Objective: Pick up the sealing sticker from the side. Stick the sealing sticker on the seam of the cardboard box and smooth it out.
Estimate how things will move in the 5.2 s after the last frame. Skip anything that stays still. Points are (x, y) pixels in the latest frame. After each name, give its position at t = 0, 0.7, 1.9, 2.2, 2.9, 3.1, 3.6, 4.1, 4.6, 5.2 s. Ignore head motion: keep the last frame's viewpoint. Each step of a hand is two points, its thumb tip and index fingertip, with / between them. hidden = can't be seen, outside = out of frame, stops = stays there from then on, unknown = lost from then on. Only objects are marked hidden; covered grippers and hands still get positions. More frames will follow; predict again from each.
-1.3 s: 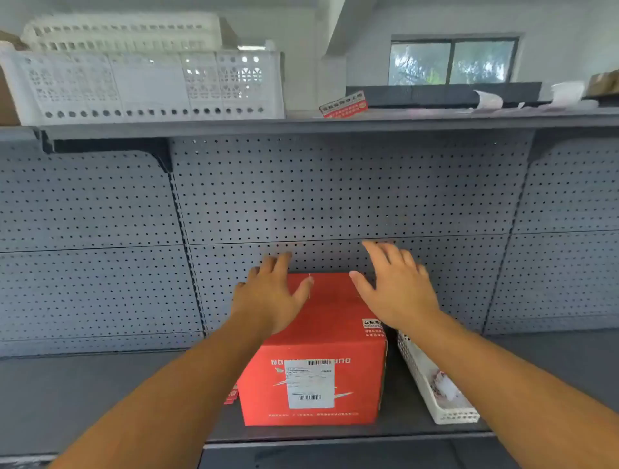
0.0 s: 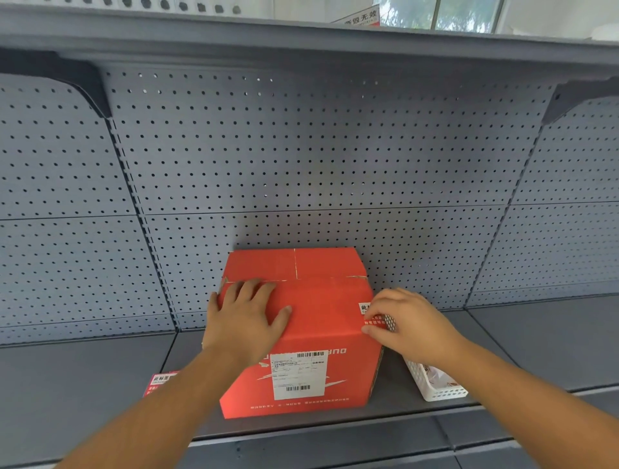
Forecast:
red and white sealing sticker: (372, 315) (367, 313) (402, 318) (404, 323) (414, 302) (376, 270) (308, 261) (304, 259) (299, 268) (297, 276)
left hand: (288, 303)/(275, 281) (288, 303)/(275, 282) (286, 306)/(274, 284) (286, 305)/(274, 284) (290, 305)/(287, 288) (309, 286)/(315, 287) (305, 256)/(307, 269) (285, 254)/(290, 262) (277, 262)/(272, 275) (276, 273)/(268, 285)
right hand: (364, 328)/(367, 321) (371, 324)/(375, 328) (427, 321)/(431, 333) (431, 328)/(430, 340) (419, 295)/(418, 308) (380, 272)/(379, 282) (311, 270)/(313, 273) (325, 250)/(322, 261) (317, 257)/(323, 269) (316, 266)/(321, 275)

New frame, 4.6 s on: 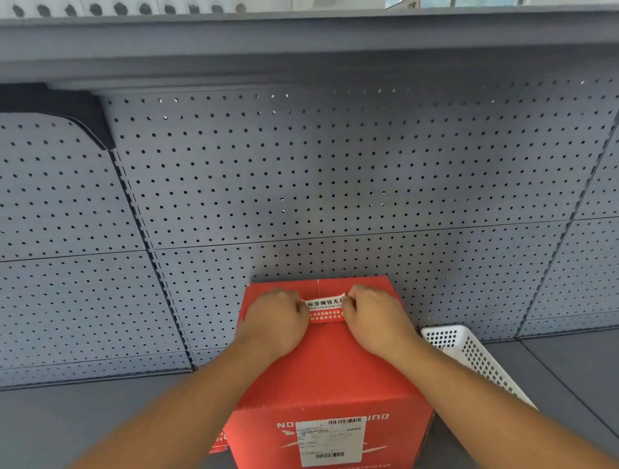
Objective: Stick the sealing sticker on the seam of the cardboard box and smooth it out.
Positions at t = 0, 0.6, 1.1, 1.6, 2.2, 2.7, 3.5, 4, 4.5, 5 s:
red and white sealing sticker: (325, 309) (323, 318) (325, 319) (324, 321) (329, 318) (327, 319) (326, 321) (328, 320) (327, 321) (331, 325)
left hand: (299, 302)/(294, 319) (299, 315)/(289, 329) (299, 320)/(323, 313) (301, 324)/(328, 309) (320, 337)/(321, 301) (312, 364)/(314, 314) (310, 356)/(317, 322) (326, 349)/(331, 307) (313, 342)/(308, 311) (317, 346)/(306, 315)
right hand: (346, 295)/(353, 308) (345, 305)/(352, 316) (347, 309)/(351, 308) (337, 322)/(328, 306) (341, 325)/(335, 308) (351, 332)/(344, 324) (354, 331)/(344, 325) (342, 342)/(330, 307) (350, 331)/(346, 308) (355, 332)/(350, 310)

